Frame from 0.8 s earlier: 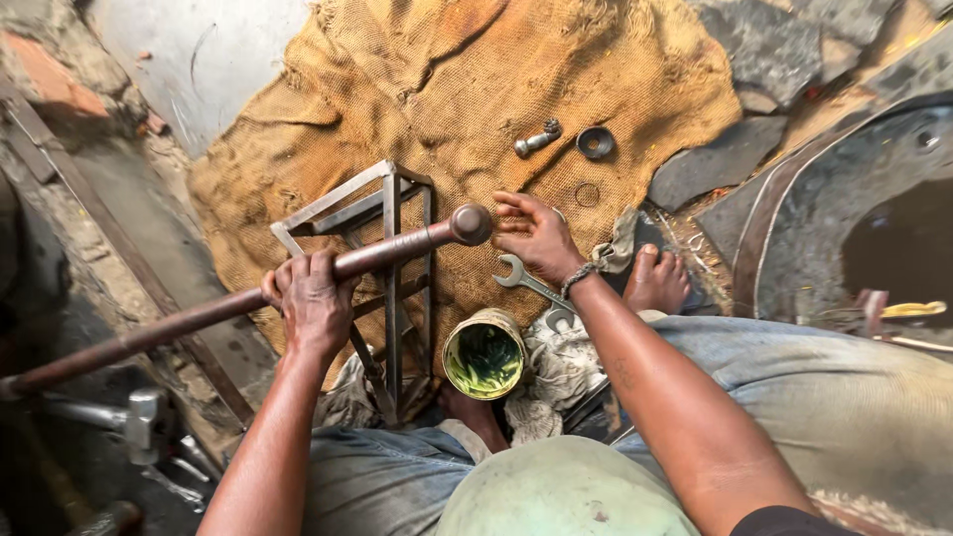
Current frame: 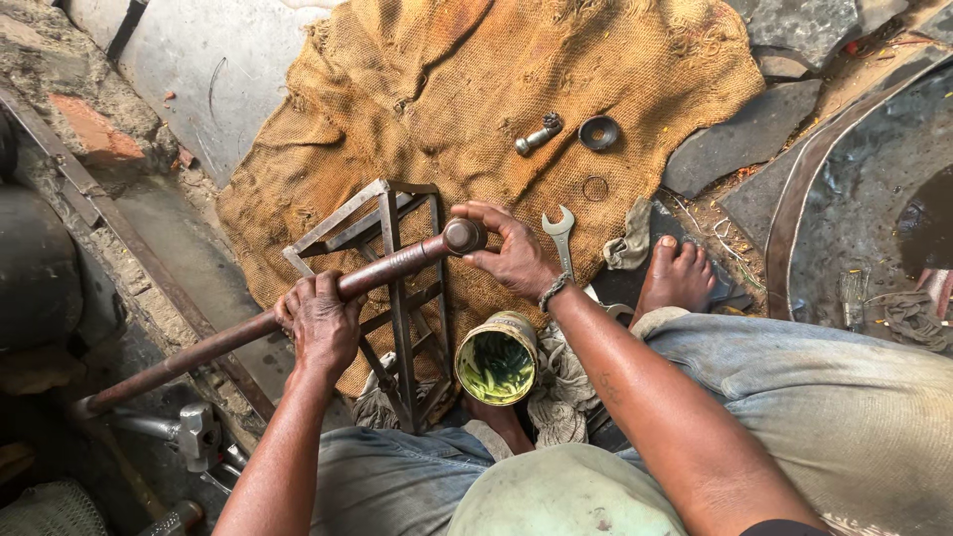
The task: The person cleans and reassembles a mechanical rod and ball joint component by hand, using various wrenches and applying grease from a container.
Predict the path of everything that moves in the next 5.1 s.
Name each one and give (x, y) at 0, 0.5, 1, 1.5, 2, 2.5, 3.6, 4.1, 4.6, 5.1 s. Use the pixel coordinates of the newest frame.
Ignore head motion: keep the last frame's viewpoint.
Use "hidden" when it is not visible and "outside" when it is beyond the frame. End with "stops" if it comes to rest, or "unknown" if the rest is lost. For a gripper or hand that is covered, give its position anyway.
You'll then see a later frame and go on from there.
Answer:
long rusty tie rod with ball joint: (283, 317) (281, 318) (274, 320) (271, 321) stops

